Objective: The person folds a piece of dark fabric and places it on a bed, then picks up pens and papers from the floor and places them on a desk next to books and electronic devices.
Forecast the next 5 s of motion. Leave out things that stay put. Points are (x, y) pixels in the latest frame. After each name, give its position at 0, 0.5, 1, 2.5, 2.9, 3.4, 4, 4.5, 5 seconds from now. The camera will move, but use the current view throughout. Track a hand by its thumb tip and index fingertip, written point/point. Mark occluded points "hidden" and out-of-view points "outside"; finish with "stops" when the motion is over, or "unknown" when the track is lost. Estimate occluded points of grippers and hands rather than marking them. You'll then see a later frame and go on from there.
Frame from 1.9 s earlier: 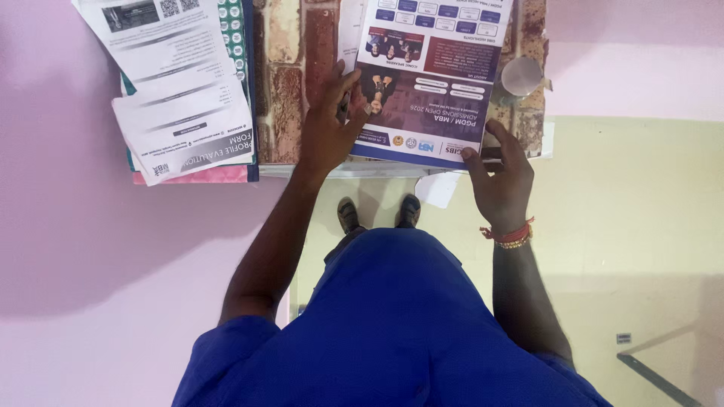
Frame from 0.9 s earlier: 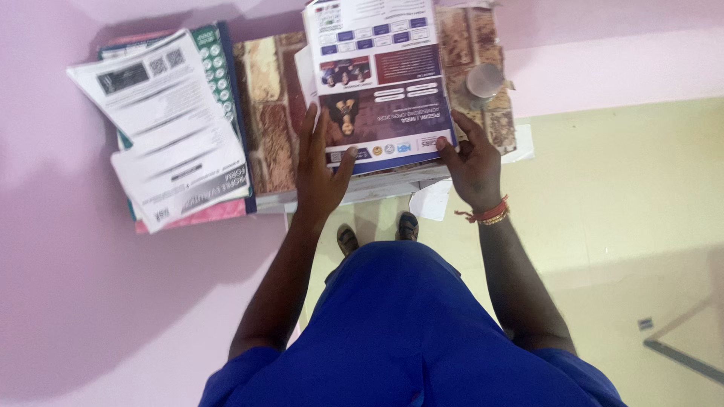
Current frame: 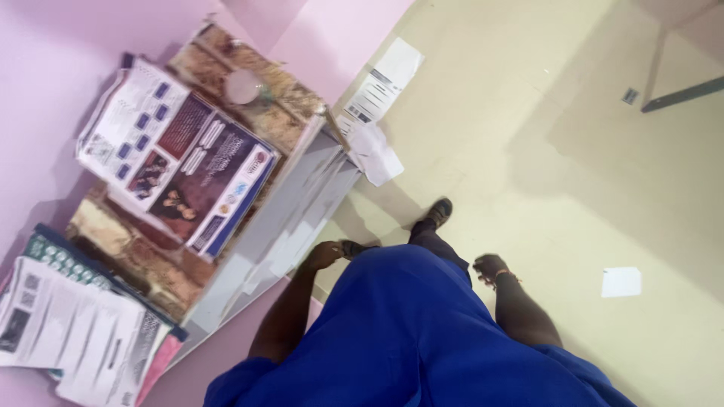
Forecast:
left hand: (342, 253)/(340, 251) (410, 189)/(405, 187) (449, 138)/(444, 138) outside outside outside outside outside outside
right hand: (471, 262)/(466, 260) (549, 209)/(547, 205) (566, 210)/(562, 209) outside outside outside outside outside outside

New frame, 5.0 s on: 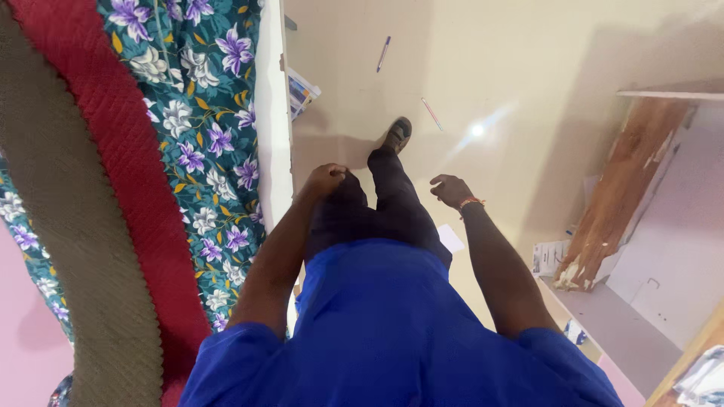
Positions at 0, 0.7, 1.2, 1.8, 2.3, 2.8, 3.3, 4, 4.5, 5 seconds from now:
blue-capped pen: (384, 54) (384, 54) (390, 61) (434, 106) (415, 116) (413, 112) (431, 70) (378, 67) (394, 126) (388, 188)
pink and white pen: (431, 112) (431, 112) (431, 112) hidden hidden hidden (433, 75) (388, 77) (396, 135) (393, 188)
left hand: (343, 178)/(343, 171) (375, 91)/(376, 88) (386, 56)/(389, 52) (432, 97)/(435, 96) (419, 103)/(422, 99) (415, 96)/(417, 97) (428, 74)/(425, 69) (373, 68)/(377, 71) (389, 131)/(396, 132) (388, 214)/(379, 208)
right hand: (433, 192)/(434, 186) (403, 76)/(399, 76) (397, 48)/(395, 43) (439, 102)/(442, 100) (415, 111)/(420, 109) (412, 112)/(418, 110) (432, 72)/(433, 74) (374, 68)/(376, 73) (396, 139)/(401, 142) (406, 198)/(408, 198)

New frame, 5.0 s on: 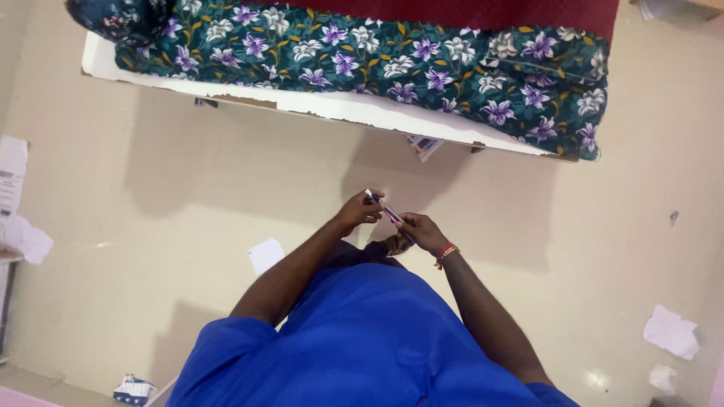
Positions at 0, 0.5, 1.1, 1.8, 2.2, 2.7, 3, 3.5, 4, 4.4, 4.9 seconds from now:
blue-capped pen: (386, 209) (307, 235) (232, 257) (199, 270) (188, 334) outside outside outside outside outside outside
pink and white pen: (387, 214) (303, 238) (231, 262) (207, 270) (199, 332) outside outside outside outside outside outside
left hand: (383, 207)/(382, 200) (286, 243)/(286, 234) (201, 271)/(209, 268) (195, 274)/(201, 267) (172, 346)/(180, 336) outside outside outside outside outside outside
right hand: (397, 224)/(393, 226) (309, 247)/(306, 243) (223, 265)/(222, 259) (178, 273)/(180, 271) (171, 332)/(171, 335) outside outside outside outside outside outside

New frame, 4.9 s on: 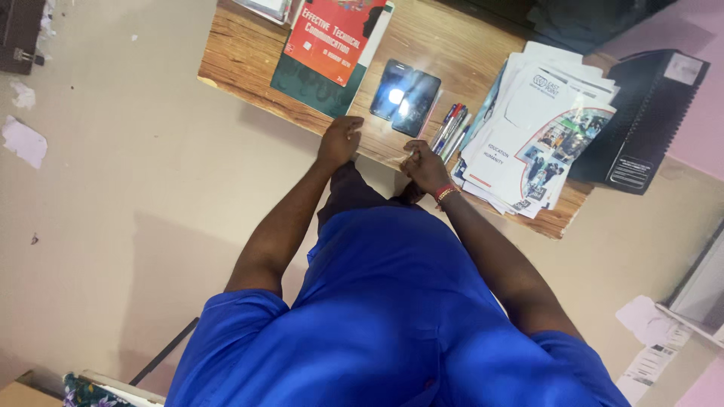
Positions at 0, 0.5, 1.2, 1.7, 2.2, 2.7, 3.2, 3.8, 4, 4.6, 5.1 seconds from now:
blue-capped pen: (456, 141) (456, 141) (456, 141) (456, 141) (456, 141) (460, 138) (448, 120) (449, 119) (451, 113) (446, 122) (446, 122)
pink and white pen: (440, 131) (440, 131) (440, 131) (440, 131) (440, 131) (430, 125) (431, 102) (422, 98) (421, 104) stops
bunch of assorted pens: (450, 131) (450, 131) (450, 131) (450, 131) (450, 131) (448, 131) (438, 111) (439, 106) (440, 103) (443, 112) (443, 112)
small dark blue smartphone: (390, 90) (390, 90) (390, 90) (389, 85) (378, 80) stops
larger black smartphone: (416, 103) (416, 103) (416, 103) (416, 101) (407, 88) stops
left hand: (357, 134)/(360, 120) (279, 75)/(271, 47) (285, 84)/(287, 65) (358, 117)/(377, 96) (360, 107)/(371, 87) (410, 146)/(436, 130) (416, 138)/(435, 112) (427, 139)/(448, 115) (444, 147)/(469, 122) (494, 160)/(507, 125) (484, 187)/(497, 179)
right hand: (405, 163)/(410, 144) (325, 103)/(329, 75) (326, 106)/(332, 80) (380, 123)/(395, 102) (374, 118)/(389, 93) (437, 152)/(456, 131) (435, 140)/(449, 116) (438, 147)/(453, 119) (469, 148)/(483, 130) (524, 173)/(554, 157) (532, 220)/(553, 215)

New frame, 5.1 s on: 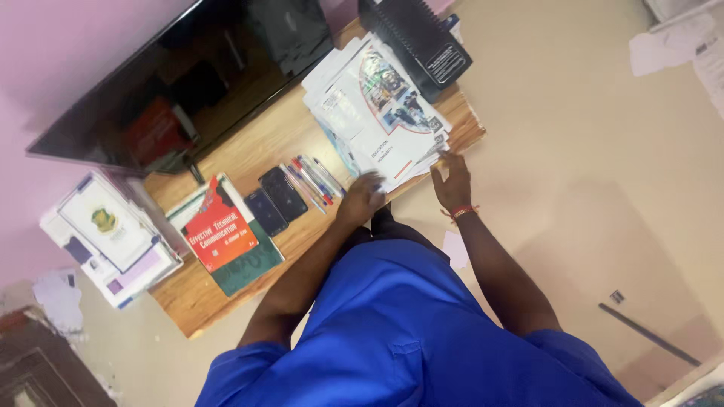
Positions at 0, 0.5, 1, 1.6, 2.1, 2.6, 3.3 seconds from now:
left hand: (381, 194)/(381, 180) (395, 236)/(400, 229) (454, 220)/(453, 211) (520, 165)/(515, 158) (560, 75)/(554, 72) (575, 21)/(567, 22) outside
right hand: (433, 171)/(439, 153) (451, 277)/(455, 271) (507, 282)/(504, 278) (603, 236)/(598, 231) (675, 155)/(667, 156) (693, 85)/(683, 88) outside

